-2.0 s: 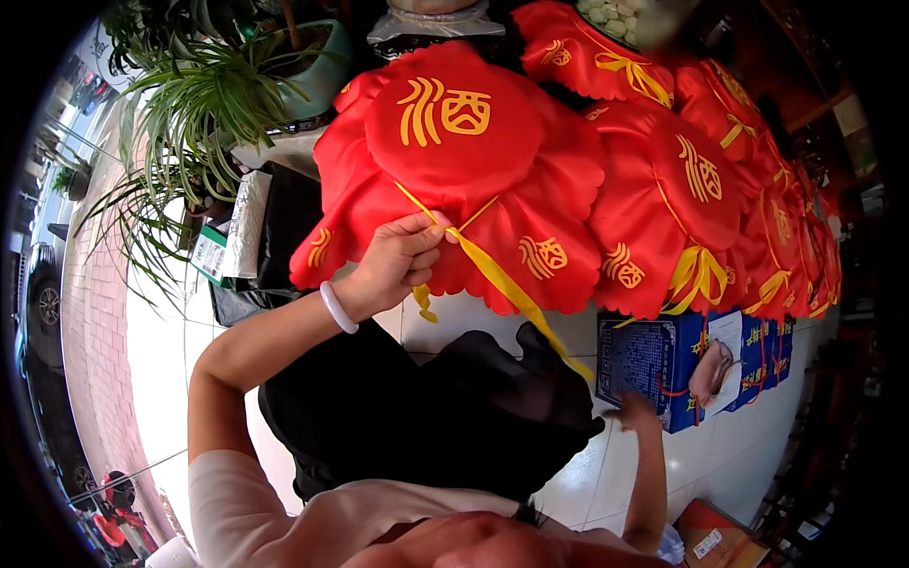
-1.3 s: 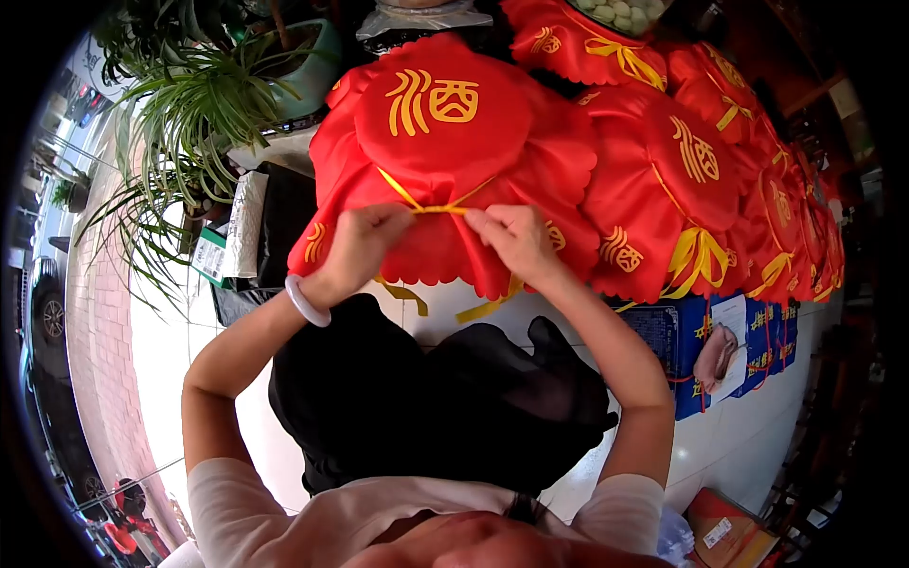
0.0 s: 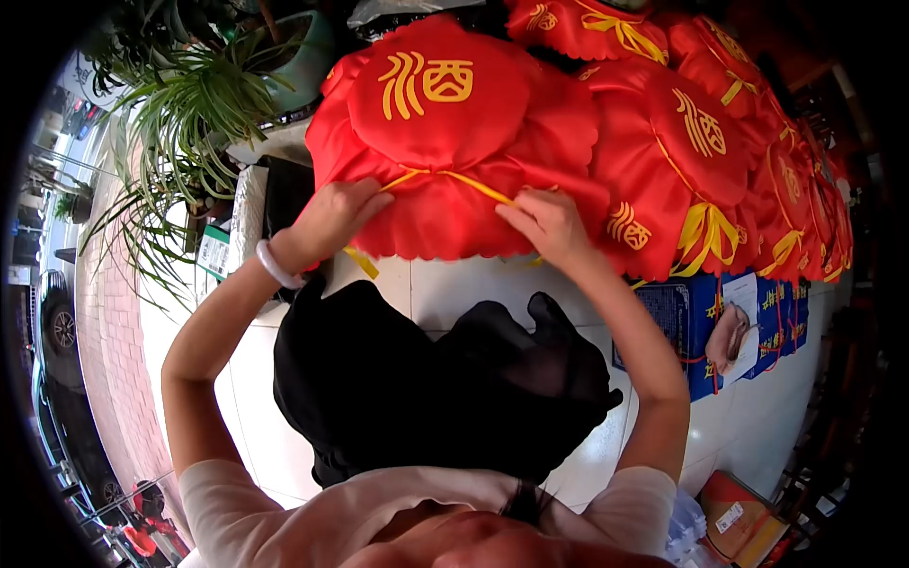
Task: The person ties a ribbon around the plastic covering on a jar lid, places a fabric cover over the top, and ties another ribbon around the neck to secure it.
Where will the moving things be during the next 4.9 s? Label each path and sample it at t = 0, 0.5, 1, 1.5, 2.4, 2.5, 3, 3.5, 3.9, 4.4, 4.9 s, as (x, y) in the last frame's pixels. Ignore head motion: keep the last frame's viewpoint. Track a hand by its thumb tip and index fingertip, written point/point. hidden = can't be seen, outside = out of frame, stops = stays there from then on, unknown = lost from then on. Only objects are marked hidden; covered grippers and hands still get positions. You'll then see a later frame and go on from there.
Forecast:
yellow satin ribbon: (435, 172) (430, 172) (429, 168) (453, 174) (465, 170) (466, 170) (403, 172) (449, 176) (470, 170) (442, 194) (446, 187)
left hand: (388, 202)/(370, 205) (353, 130)/(352, 167) (364, 136)/(352, 170) (380, 159)/(369, 170) (379, 178)/(371, 178) (386, 184)/(384, 183) (380, 177)/(368, 190) (380, 214)/(380, 196) (387, 165)/(387, 152) (451, 207)/(450, 204) (438, 202)/(439, 192)
right hand: (501, 212)/(522, 217) (456, 189)/(477, 195) (469, 182)/(502, 197) (484, 189)/(496, 176) (499, 172)/(515, 176) (497, 179)/(509, 187) (490, 164)/(508, 177) (488, 216)/(485, 231) (481, 182)/(465, 175) (453, 193)/(446, 187) (451, 192)/(462, 191)

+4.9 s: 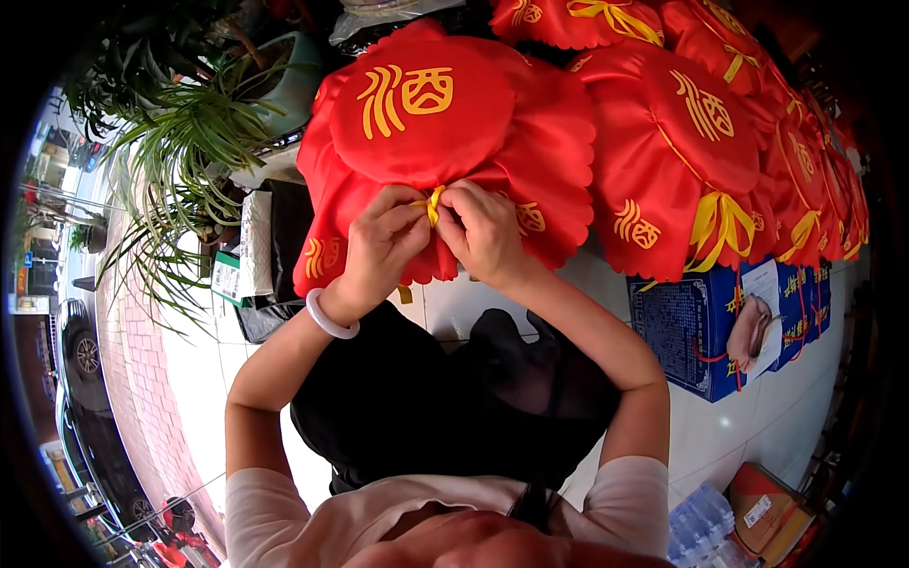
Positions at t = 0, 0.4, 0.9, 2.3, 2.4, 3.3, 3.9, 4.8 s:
left hand: (425, 222)/(426, 210) (367, 207)/(367, 205) (374, 195)/(396, 201) (295, 231)/(281, 196) (301, 236)/(291, 211) (287, 179)/(312, 176) (310, 220)/(315, 236) (334, 256)/(345, 270)
right hand: (438, 210)/(449, 207) (496, 181)/(501, 181) (469, 197)/(472, 192) (569, 206)/(595, 171) (555, 227)/(588, 191) (574, 162)/(588, 140) (577, 110)/(587, 82) (535, 45)/(541, 43)

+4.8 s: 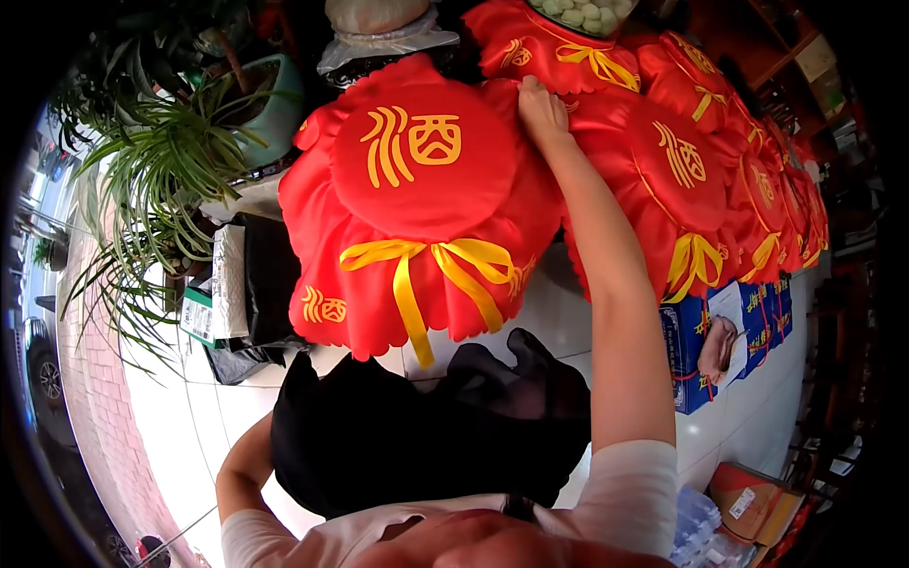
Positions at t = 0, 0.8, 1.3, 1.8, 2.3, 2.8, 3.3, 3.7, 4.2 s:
left hand: (320, 301)/(330, 315) (319, 284)/(330, 299) (318, 288)/(328, 304) (264, 232)/(282, 250) (288, 181)/(289, 174) (365, 90)/(376, 83) (310, 149)/(308, 140) (412, 267)/(404, 253) (402, 265)/(402, 252)
right hand: (527, 92)/(532, 89) (532, 204)/(539, 201) (527, 255)/(541, 235) (546, 135)/(551, 128) (516, 99)/(523, 104) (438, 77)/(430, 81) (528, 121)/(526, 119) (474, 251)/(482, 237) (481, 254)/(483, 247)

